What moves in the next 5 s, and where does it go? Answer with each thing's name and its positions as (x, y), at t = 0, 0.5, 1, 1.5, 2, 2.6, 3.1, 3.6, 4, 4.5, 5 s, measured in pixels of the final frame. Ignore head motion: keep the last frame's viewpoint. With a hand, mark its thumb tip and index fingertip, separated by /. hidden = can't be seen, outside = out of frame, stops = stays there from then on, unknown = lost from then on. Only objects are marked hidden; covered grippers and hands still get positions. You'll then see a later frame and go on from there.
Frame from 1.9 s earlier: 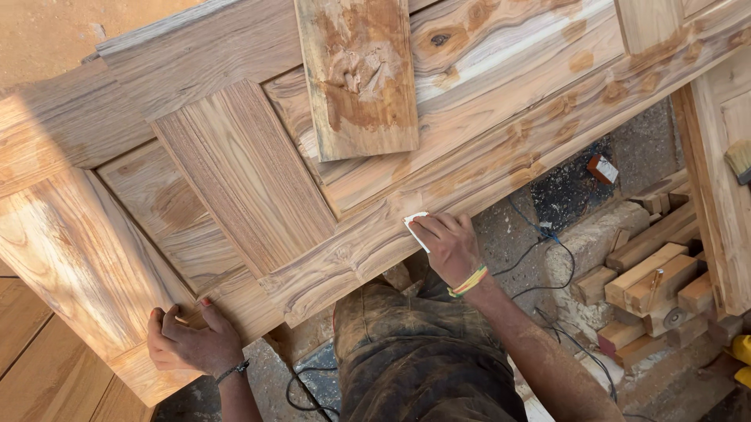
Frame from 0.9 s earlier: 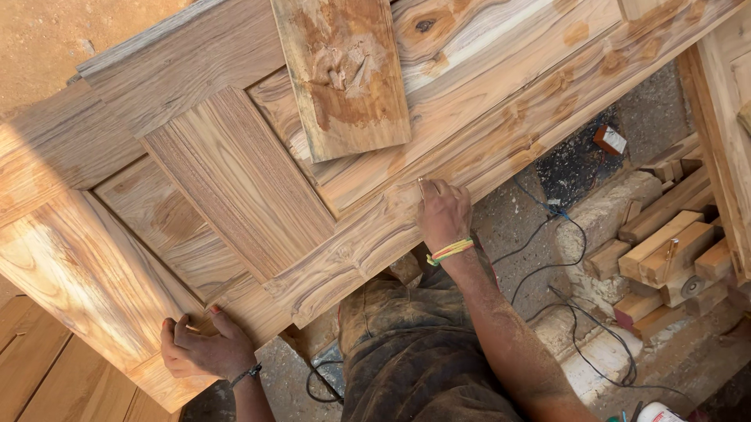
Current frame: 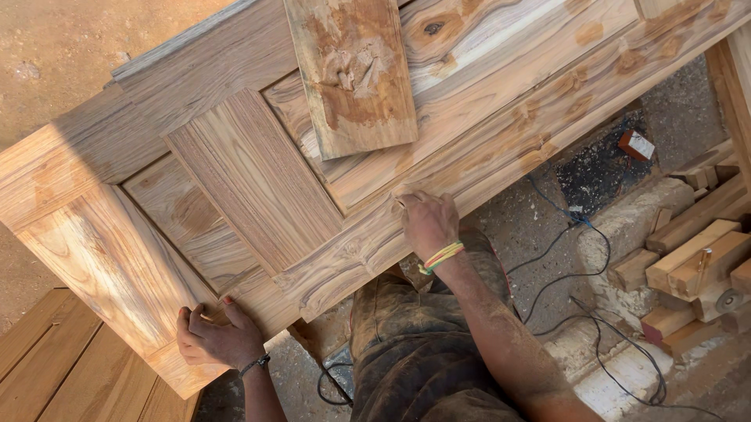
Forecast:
small white putty scraper: (400, 203) (433, 235) (441, 259) (439, 215) (442, 242) (449, 252) (497, 255) (456, 271) (469, 231) (411, 278) (469, 254)
left hand: (224, 298)/(202, 311) (225, 302)/(203, 311) (233, 300)/(212, 310) (238, 297)/(218, 307) (239, 303)/(218, 311) (239, 307)/(221, 314) (237, 303)/(222, 311) (233, 295)/(218, 307) (236, 304)/(220, 314) (236, 303)/(218, 312) (244, 287)/(227, 292)
right hand: (404, 214)/(404, 200) (440, 245)/(430, 230) (447, 269)/(439, 248) (440, 225)/(442, 207) (442, 246)/(435, 230) (461, 250)/(441, 247) (500, 262)/(490, 249) (465, 275)/(453, 263) (469, 238)/(469, 221) (421, 283)/(413, 267) (471, 258)/(468, 241)

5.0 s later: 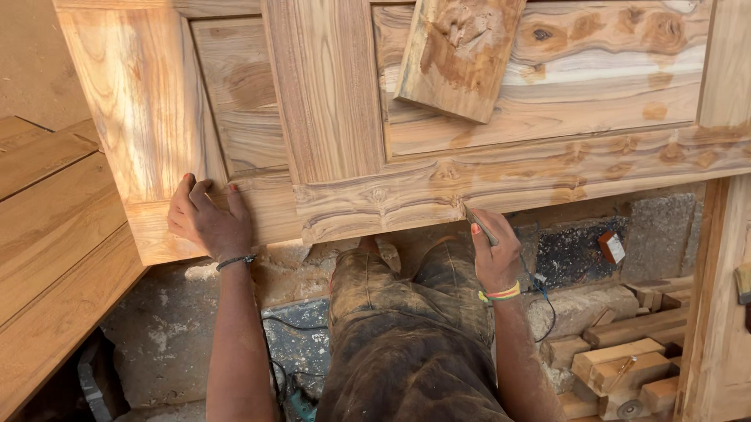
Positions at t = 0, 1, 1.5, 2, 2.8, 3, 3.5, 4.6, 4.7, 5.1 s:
small white putty scraper: (472, 219) (378, 198) (454, 206) (421, 222) (433, 238) (436, 220) (380, 216) (385, 277) (381, 262) (399, 264)
left hand: (228, 187)/(209, 185) (249, 180)/(230, 182) (253, 178)/(235, 186) (254, 178)/(237, 186) (266, 227)/(244, 237) (358, 283)/(346, 290) (433, 308)/(429, 310) (412, 318)/(415, 319) (410, 319)/(412, 320) (426, 323)/(428, 326)
right hand: (474, 222)/(473, 209) (392, 200)/(369, 196) (469, 207)/(444, 201) (435, 221)/(408, 216) (451, 236)/(424, 237) (443, 218)/(424, 223) (392, 212)/(369, 218) (392, 277)/(377, 276) (382, 261)/(371, 261) (408, 262)/(396, 264)

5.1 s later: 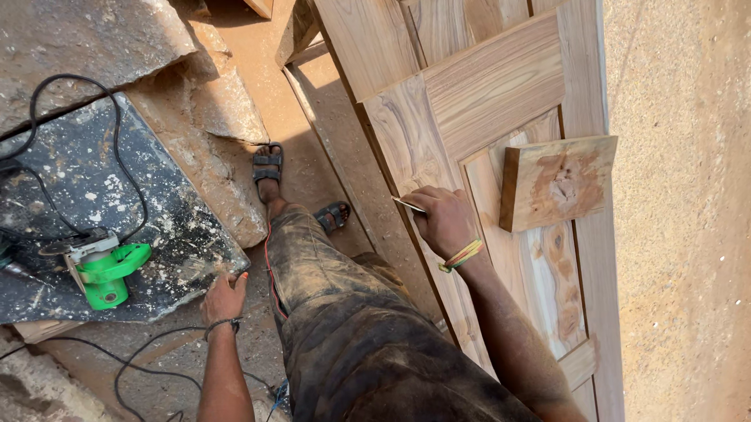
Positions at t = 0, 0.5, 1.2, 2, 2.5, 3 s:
small white putty scraper: (410, 205) (466, 135) (490, 200) (391, 101) (413, 108) (433, 123)
left hand: (246, 276)/(234, 281) (260, 266)/(247, 267) (263, 236)/(251, 237) (175, 182)/(170, 185) (197, 170)/(188, 173) (229, 140)/(217, 138)
right hand: (418, 212)/(407, 202) (471, 139)/(459, 129) (491, 199)/(489, 184) (394, 110)/(387, 86) (416, 122)/(410, 100) (436, 135)/(438, 106)

